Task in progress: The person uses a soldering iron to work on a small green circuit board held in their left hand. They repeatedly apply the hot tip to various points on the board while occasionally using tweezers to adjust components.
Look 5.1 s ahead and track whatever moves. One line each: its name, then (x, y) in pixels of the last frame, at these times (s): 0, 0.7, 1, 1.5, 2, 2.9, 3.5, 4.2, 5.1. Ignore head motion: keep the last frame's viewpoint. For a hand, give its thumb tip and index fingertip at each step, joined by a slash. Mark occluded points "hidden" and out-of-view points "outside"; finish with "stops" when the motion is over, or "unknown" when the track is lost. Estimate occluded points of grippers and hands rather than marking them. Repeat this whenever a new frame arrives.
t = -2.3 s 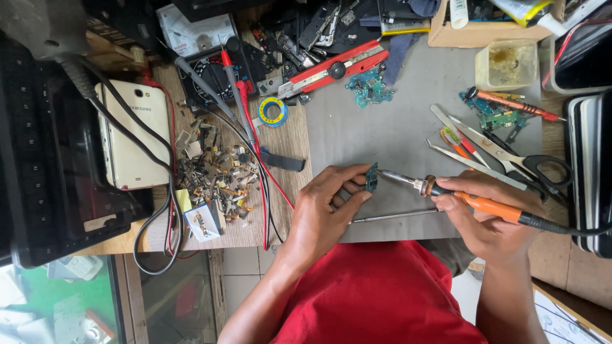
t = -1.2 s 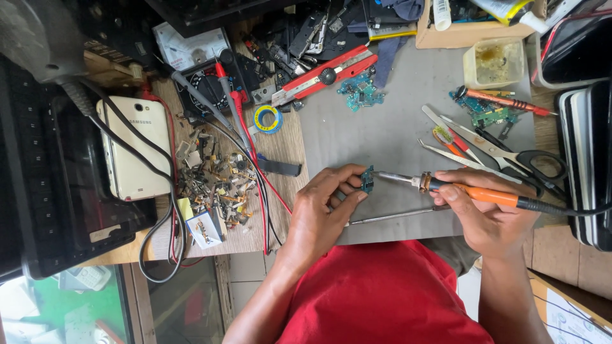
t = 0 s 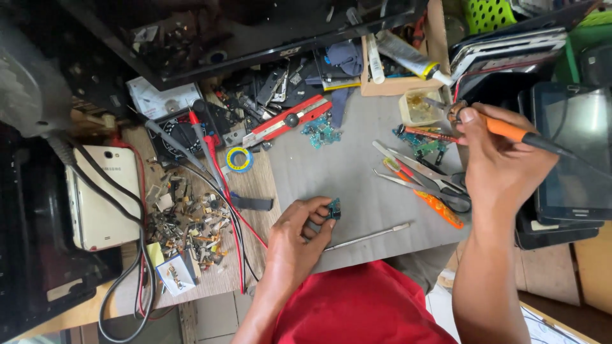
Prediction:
orange-handled soldering iron: (488, 123) (480, 119) (480, 119) (481, 119) (481, 119) (481, 119) (481, 120) (482, 120) (480, 171)
right hand: (465, 110)/(475, 106) (461, 107)/(465, 107) (462, 107)/(464, 108) (462, 107)/(466, 107) (463, 108)/(468, 107) (464, 107)/(466, 107) (463, 107)/(467, 109) (465, 109)/(467, 108) (463, 164)/(463, 156)

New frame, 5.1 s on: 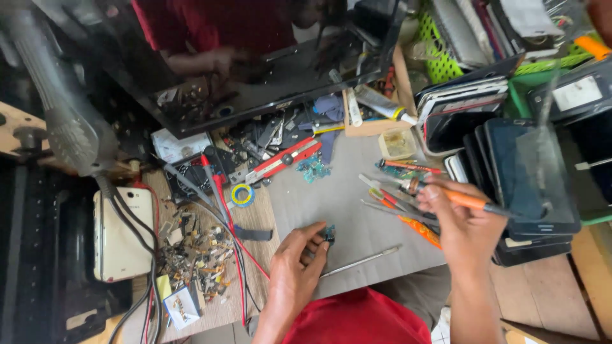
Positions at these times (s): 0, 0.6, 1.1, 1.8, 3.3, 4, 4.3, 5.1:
orange-handled soldering iron: (446, 194) (400, 212) (396, 227) (391, 228) (391, 227) (390, 236) (391, 235) (402, 232)
left hand: (323, 248)/(326, 226) (323, 244)/(319, 224) (322, 243)/(319, 222) (321, 244)/(319, 222) (321, 243)/(319, 221) (320, 242)/(322, 221) (321, 242)/(323, 221) (318, 241)/(281, 204)
right hand: (430, 189)/(431, 182) (395, 215)/(391, 201) (388, 227)/(381, 219) (386, 227)/(384, 219) (384, 228)/(381, 218) (383, 238)/(382, 227) (384, 236)/(383, 226) (398, 236)/(396, 223)

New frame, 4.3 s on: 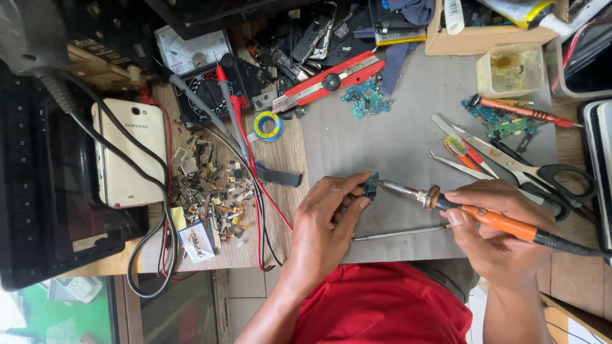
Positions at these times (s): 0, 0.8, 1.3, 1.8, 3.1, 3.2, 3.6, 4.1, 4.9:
orange-handled soldering iron: (466, 210) (485, 209) (575, 206) (505, 181) (507, 181) (508, 182) (507, 181) (501, 186) (492, 183)
left hand: (363, 202)/(370, 176) (359, 201)/(316, 146) unknown
right hand: (455, 210)/(456, 195) (477, 213)/(478, 194) (568, 202)/(576, 185) (535, 185)/(508, 181) (499, 181)/(507, 161) (499, 181)/(509, 161) (499, 181)/(508, 161) (490, 181)/(496, 162) (487, 183)/(491, 165)

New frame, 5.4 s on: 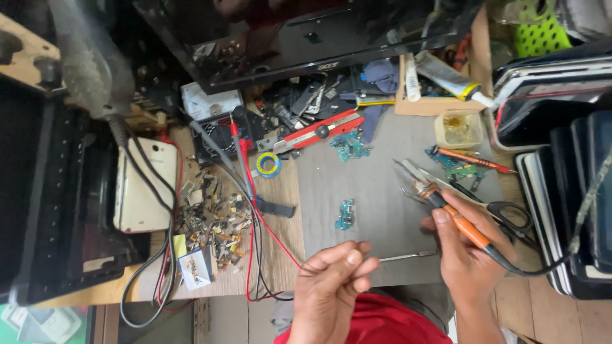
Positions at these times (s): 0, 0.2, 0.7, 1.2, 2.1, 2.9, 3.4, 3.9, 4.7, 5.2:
orange-handled soldering iron: (449, 210) (451, 211) (453, 215) (464, 213) (466, 219) (462, 220) (487, 217) (526, 199) outside (611, 10)
left hand: (355, 257)/(353, 246) (321, 214)/(346, 213) (353, 233)/(372, 229) (355, 243)/(357, 243) (411, 230)/(422, 213) (360, 333)/(403, 322) unknown
right hand: (440, 210)/(447, 193) (440, 212)/(449, 194) (444, 214)/(449, 198) (439, 212)/(445, 193) (441, 217)/(447, 198) (439, 216)/(444, 195) (472, 207)/(480, 187) (518, 180)/(522, 164) outside (590, 3)/(588, 6)

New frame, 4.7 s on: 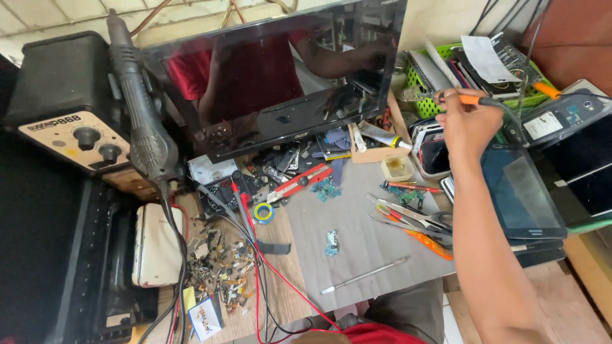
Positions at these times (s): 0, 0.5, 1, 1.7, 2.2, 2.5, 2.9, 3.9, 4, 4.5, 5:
orange-handled soldering iron: (461, 98) (447, 96) (443, 103) (434, 102) stops
right hand: (449, 91)/(449, 91) (438, 93)/(438, 94) (433, 99)/(430, 100) (360, 255)/(348, 244) (372, 256)/(347, 234) (365, 281)/(357, 254) (370, 253)/(348, 251) (374, 257)/(362, 237) (378, 258)/(365, 245) (374, 262)/(361, 253) (373, 264)/(360, 255)

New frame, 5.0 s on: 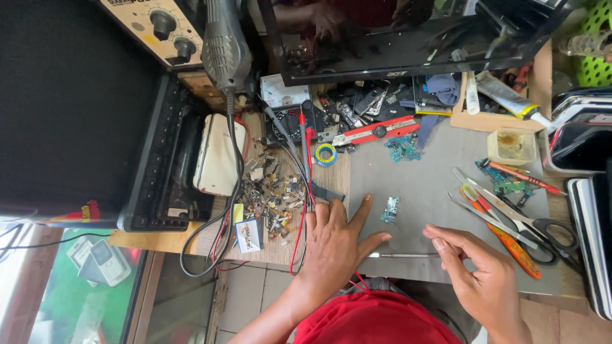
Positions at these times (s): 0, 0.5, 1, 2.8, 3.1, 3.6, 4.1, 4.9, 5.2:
orange-handled soldering iron: (602, 46) (602, 46) (602, 46) hidden outside outside (611, 153) (481, 213) (464, 208)
left hand: (389, 237)/(368, 197) (332, 208)/(394, 210) (359, 218)/(388, 228) (390, 228)/(384, 203) (394, 230)/(389, 202) (393, 231)/(389, 207) (390, 229)/(386, 211) (383, 221)/(380, 213) (382, 220)/(381, 217)

